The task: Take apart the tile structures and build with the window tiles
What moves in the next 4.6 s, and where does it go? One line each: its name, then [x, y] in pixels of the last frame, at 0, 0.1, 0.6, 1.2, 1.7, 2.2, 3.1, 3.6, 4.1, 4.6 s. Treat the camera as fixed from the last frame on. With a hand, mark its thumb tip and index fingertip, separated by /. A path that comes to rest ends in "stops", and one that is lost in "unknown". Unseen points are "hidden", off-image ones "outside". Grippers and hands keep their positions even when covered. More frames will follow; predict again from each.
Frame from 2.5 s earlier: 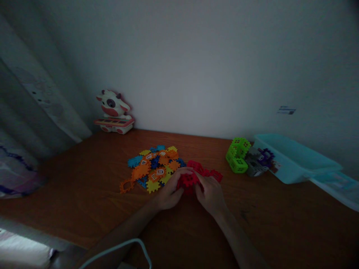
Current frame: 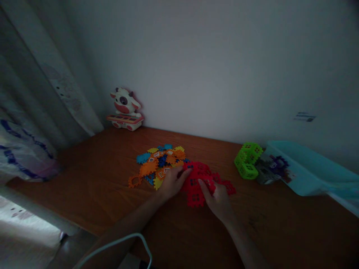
red tile structure: [197, 185] [197, 185] [215, 181] [207, 181] [200, 182] [198, 181] [188, 187] [179, 180] [187, 181] [194, 182]
left hand: [191, 170]/[186, 179] [191, 171]/[184, 178] [150, 144]/[152, 154] [193, 175]/[192, 182] [183, 166]/[185, 168] [195, 176]/[192, 161] [189, 171]/[190, 172] [178, 162]/[184, 166] unknown
right hand: [200, 180]/[197, 185] [200, 181]/[198, 185] [221, 170]/[218, 177] [206, 174]/[208, 174] [201, 179]/[201, 175] [200, 178]/[200, 171] [183, 197]/[188, 173] [187, 196]/[180, 191] [195, 192]/[193, 190] [199, 183]/[201, 169]

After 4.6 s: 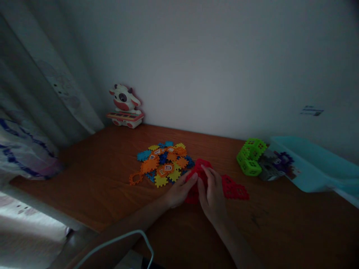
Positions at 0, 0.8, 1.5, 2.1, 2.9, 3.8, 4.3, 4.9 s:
red tile structure: [195, 179] [159, 155] hidden hidden hidden hidden hidden hidden
red tile structure: [233, 188] [233, 185] [191, 188] [181, 188] [181, 187] [180, 187] [196, 182] [197, 184]
left hand: [196, 173]/[201, 174] [159, 148]/[173, 148] [196, 179]/[200, 182] [184, 161]/[187, 167] [179, 161]/[180, 166] [180, 164]/[180, 168] [190, 168]/[193, 171] [176, 155]/[176, 157]
right hand: [200, 180]/[202, 165] [211, 178]/[211, 170] [184, 202]/[180, 200] [181, 197]/[186, 197] [184, 194]/[185, 186] [179, 196]/[182, 191] [200, 175]/[198, 173] [196, 177]/[194, 179]

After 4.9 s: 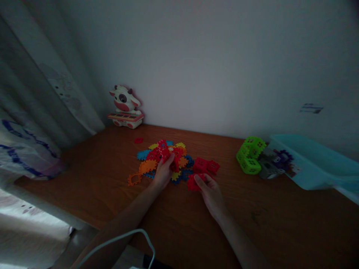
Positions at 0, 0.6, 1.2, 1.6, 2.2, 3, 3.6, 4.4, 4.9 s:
red tile structure: [196, 182] [198, 181] [223, 171] [203, 179] [197, 180] [211, 172] [197, 179] [197, 178] [196, 184]
left hand: [176, 154]/[176, 156] [197, 178]/[201, 178] [191, 167]/[193, 173] [187, 165]/[185, 162] [201, 191]/[195, 173] [194, 174]/[194, 172] [195, 179]/[193, 173] [196, 188]/[194, 162] [196, 200]/[201, 170]
right hand: [196, 176]/[194, 177] [202, 172]/[207, 174] [228, 163]/[228, 161] [208, 168]/[204, 170] [199, 173]/[198, 171] [218, 167]/[220, 161] [201, 178]/[197, 169] unknown

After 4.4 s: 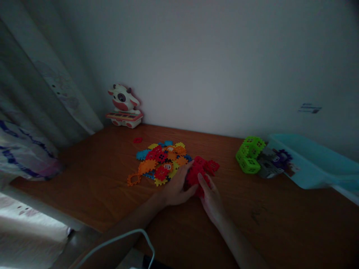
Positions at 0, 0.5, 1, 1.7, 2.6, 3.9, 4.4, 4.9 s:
red tile structure: [196, 178] [196, 184] [196, 184] [174, 158] [175, 161] hidden hidden hidden
red tile structure: [206, 164] [206, 164] [206, 164] [206, 164] [203, 169] [191, 179] [193, 179] [195, 181]
left hand: [196, 188]/[194, 162] [196, 200]/[200, 170] [196, 198]/[202, 173] [183, 160]/[173, 148] [193, 191]/[199, 189] [194, 185]/[194, 171] [190, 180]/[193, 171] [185, 181]/[194, 169]

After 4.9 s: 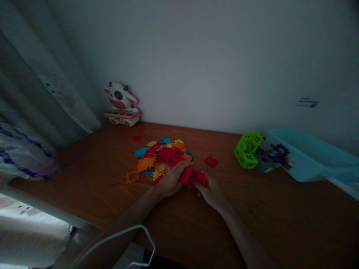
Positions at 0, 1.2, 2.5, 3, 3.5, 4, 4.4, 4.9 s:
red tile structure: [193, 176] [194, 174] [206, 169] [247, 165] [202, 175] [225, 164] [209, 169] [201, 174]
left hand: [184, 178]/[193, 165] [187, 166]/[191, 167] [194, 170]/[193, 177] [195, 174]/[192, 175] [196, 182]/[196, 180] [197, 180]/[199, 180] [190, 164]/[194, 168] [195, 170]/[195, 170]
right hand: [191, 177]/[192, 183] [196, 177]/[190, 171] [208, 165]/[210, 172] [240, 159]/[245, 162] [198, 171]/[202, 169] [222, 162]/[226, 165] [210, 165]/[211, 166] [200, 168]/[200, 168]

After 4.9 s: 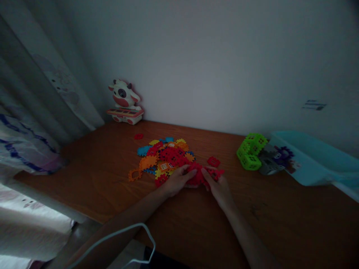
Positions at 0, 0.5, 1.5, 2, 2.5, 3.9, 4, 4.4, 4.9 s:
red tile structure: [203, 174] [219, 171] [199, 181] [204, 190] [204, 181] [199, 178] [199, 179] [195, 176] hidden
left hand: [197, 170]/[197, 170] [184, 155]/[182, 156] [174, 149]/[174, 147] [173, 150]/[174, 147] [194, 184]/[199, 178] [196, 185]/[205, 179] [197, 185]/[204, 179] [194, 177]/[197, 175] [175, 151]/[172, 145]
right hand: [203, 168]/[202, 168] [214, 164]/[211, 167] [193, 182]/[201, 161] [197, 181]/[204, 175] [206, 173]/[206, 176] [200, 179]/[196, 174] [203, 176]/[201, 170] [240, 168]/[250, 158] [243, 165]/[255, 159]

